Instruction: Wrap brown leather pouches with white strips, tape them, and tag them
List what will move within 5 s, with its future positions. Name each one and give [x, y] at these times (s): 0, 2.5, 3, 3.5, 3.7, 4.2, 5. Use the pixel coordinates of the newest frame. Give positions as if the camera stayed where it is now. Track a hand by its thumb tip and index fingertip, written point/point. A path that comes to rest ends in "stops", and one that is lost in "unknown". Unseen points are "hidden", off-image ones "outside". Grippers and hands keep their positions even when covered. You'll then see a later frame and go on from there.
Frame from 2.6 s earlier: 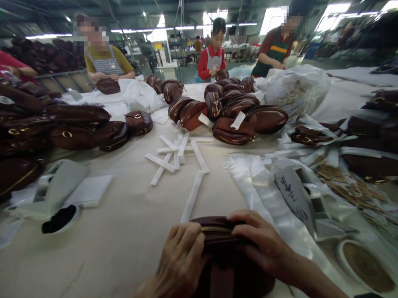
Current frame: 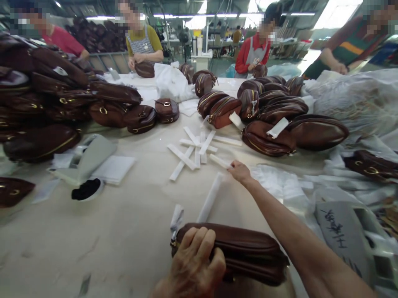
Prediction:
brown leather pouch: [233, 252] hidden hidden [237, 253] [228, 250] [223, 250] [223, 247]
folded white strip: [210, 199] hidden hidden [241, 242] [227, 238] [221, 241] [230, 237]
right hand: [229, 167]/[228, 166] [229, 167]/[235, 156] outside [350, 282]/[348, 297] [283, 243]/[286, 233] [248, 199]/[247, 192] unknown

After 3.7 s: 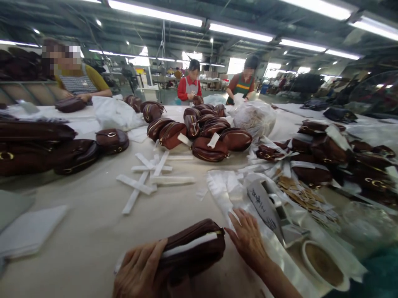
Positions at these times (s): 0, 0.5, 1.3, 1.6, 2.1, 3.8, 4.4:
brown leather pouch: [180, 252] [176, 255] [176, 253] [173, 257] [175, 255] [200, 231] [197, 235]
folded white strip: [187, 246] [181, 251] [189, 244] [179, 248] [178, 242] hidden hidden
left hand: [163, 258]/[167, 241] [156, 263]/[159, 244] [167, 256]/[168, 237] [155, 262]/[157, 241] [153, 260]/[155, 238] [200, 211]/[198, 212] [195, 211]/[192, 212]
right hand: [230, 227]/[231, 218] [203, 203]/[202, 198] unknown

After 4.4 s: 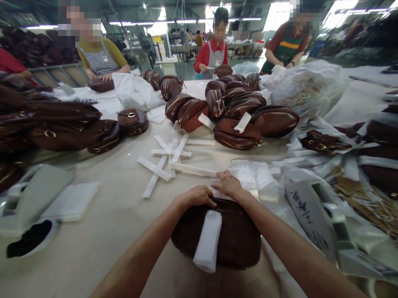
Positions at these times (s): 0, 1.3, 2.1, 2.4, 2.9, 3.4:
brown leather pouch: [216, 234] [215, 237] [215, 240] [215, 238] [216, 242] [212, 241]
left hand: [215, 207]/[211, 207] [203, 209]/[212, 201] [211, 223]/[211, 205] [211, 229]/[211, 203] [209, 234]/[214, 203] [206, 257]/[212, 257]
right hand: [214, 184]/[216, 179] [220, 230]/[206, 226] [221, 242]/[205, 235] [219, 242]/[209, 236] [213, 255]/[208, 248] [215, 259]/[209, 245]

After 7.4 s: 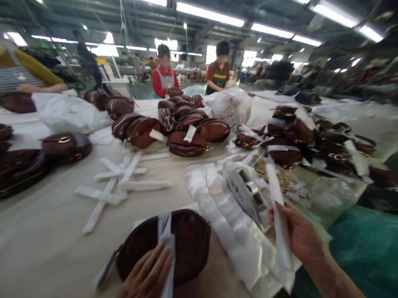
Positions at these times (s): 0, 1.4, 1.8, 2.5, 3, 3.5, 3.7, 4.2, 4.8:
long white foam strip: [278, 214] [203, 276] stops
right hand: [278, 208]/[274, 206] outside [189, 285]/[177, 280] [179, 264]/[169, 260] [178, 260]/[169, 261] [183, 265]/[168, 267] [183, 264]/[168, 268] [182, 266]/[168, 270] outside

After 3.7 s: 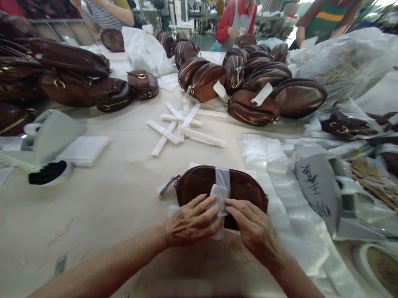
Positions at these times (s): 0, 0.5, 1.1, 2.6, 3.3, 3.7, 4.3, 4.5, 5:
right hand: [238, 214]/[222, 209] [236, 214]/[222, 210] [231, 261]/[218, 244] [231, 221]/[226, 227] [229, 211]/[223, 216] [228, 208]/[224, 215] [228, 206]/[224, 215] [227, 204]/[224, 215] [229, 208]/[224, 211]

